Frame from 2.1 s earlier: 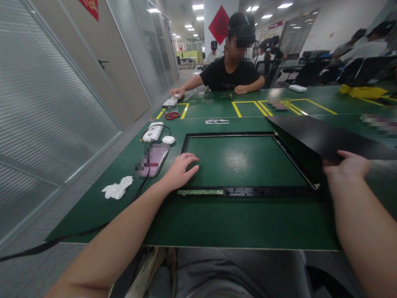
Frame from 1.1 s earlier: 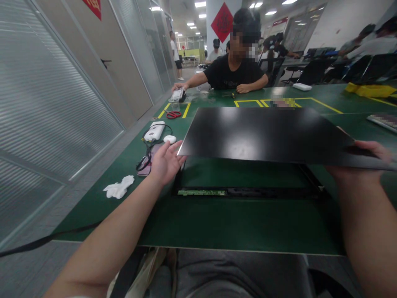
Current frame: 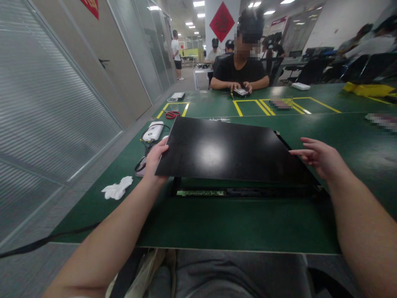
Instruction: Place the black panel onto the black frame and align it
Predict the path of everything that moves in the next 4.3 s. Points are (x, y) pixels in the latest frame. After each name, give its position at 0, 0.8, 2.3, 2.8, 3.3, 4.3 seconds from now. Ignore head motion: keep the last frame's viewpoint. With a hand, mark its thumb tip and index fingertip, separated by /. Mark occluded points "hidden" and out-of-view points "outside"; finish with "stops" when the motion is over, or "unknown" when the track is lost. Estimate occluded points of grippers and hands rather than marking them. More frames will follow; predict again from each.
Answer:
black flat panel: (231, 152) (235, 154) (238, 157) stops
left hand: (169, 147)/(170, 139) (180, 152)/(180, 144) (185, 155)/(185, 147) stops
right hand: (301, 146)/(299, 140) (306, 143)/(302, 142) (299, 146)/(296, 148) (296, 148)/(294, 150) (296, 152)/(294, 152) (295, 153)/(293, 153)

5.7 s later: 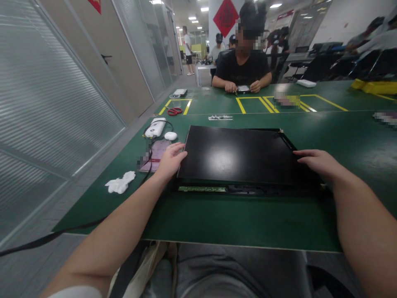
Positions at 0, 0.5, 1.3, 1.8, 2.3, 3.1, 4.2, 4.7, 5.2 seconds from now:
left hand: (188, 153)/(187, 147) (189, 160)/(190, 154) (187, 160)/(190, 155) (187, 159)/(189, 153) (187, 159)/(189, 154) (190, 160)/(189, 149) (188, 157)/(190, 148) (186, 156)/(186, 144) (185, 150)/(182, 140)

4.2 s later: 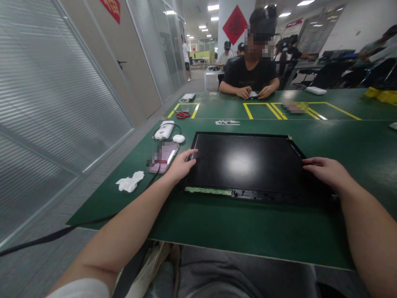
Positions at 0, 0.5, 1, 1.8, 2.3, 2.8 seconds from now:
left hand: (195, 160)/(198, 151) (193, 159)/(194, 148) (193, 153)/(190, 143) (196, 155)/(200, 143) (206, 161)/(203, 153) unknown

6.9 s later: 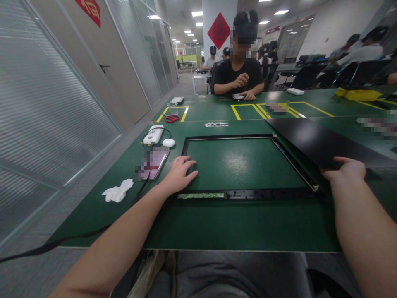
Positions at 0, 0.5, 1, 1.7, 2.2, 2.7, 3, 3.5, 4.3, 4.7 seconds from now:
black flat panel: (329, 142) (326, 141) (319, 135) (260, 140) (233, 149) (233, 151) (233, 152) (235, 157) stops
left hand: (196, 171)/(196, 164) (196, 172)/(197, 164) (194, 168)/(195, 161) (176, 144)/(187, 144) (181, 151)/(183, 145) (181, 152)/(184, 147) (184, 154)/(184, 147) (189, 159)/(185, 154) (190, 162)/(186, 157) (190, 164)/(187, 159)
right hand: (334, 159)/(341, 155) (333, 158)/(341, 154) (349, 145)/(356, 145) (330, 142)/(315, 133) (298, 154)/(290, 150) (301, 150)/(296, 146) (302, 147)/(295, 145) (302, 148)/(296, 148) (298, 149)/(295, 152) (297, 150)/(294, 153)

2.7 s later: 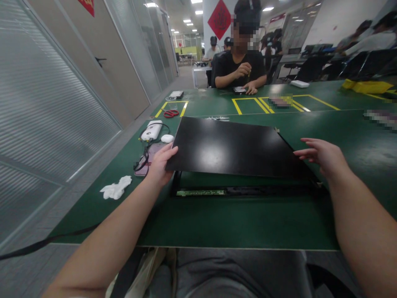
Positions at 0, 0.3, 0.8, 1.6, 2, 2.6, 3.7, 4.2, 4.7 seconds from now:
black flat panel: (233, 147) (234, 149) (236, 153) stops
left hand: (180, 149)/(182, 144) (182, 150)/(183, 143) (188, 156)/(184, 151) (189, 159)/(184, 154) (189, 161)/(186, 155) (192, 161)/(190, 152) (191, 162)/(189, 151) (191, 161)/(188, 148) (189, 161)/(185, 151)
right hand: (305, 146)/(299, 142) (306, 143)/(299, 141) (306, 144)/(299, 144) (302, 145)/(298, 148) (301, 146)/(297, 149) (300, 148)/(296, 151) (297, 154)/(295, 157) (297, 160)/(290, 157) (301, 164)/(290, 156)

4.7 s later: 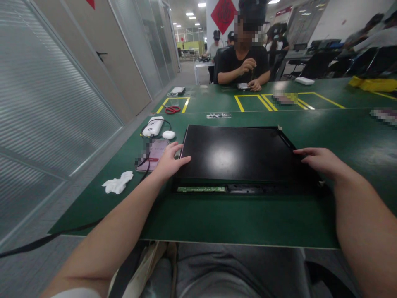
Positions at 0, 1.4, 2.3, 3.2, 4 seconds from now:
left hand: (190, 158)/(186, 147) (193, 166)/(188, 156) (192, 165)/(186, 155) (192, 165)/(185, 147) (188, 155)/(179, 143)
right hand: (303, 162)/(293, 155) (302, 161)/(292, 153) (302, 161)/(292, 153) (298, 157)/(294, 149) (295, 157)/(294, 152)

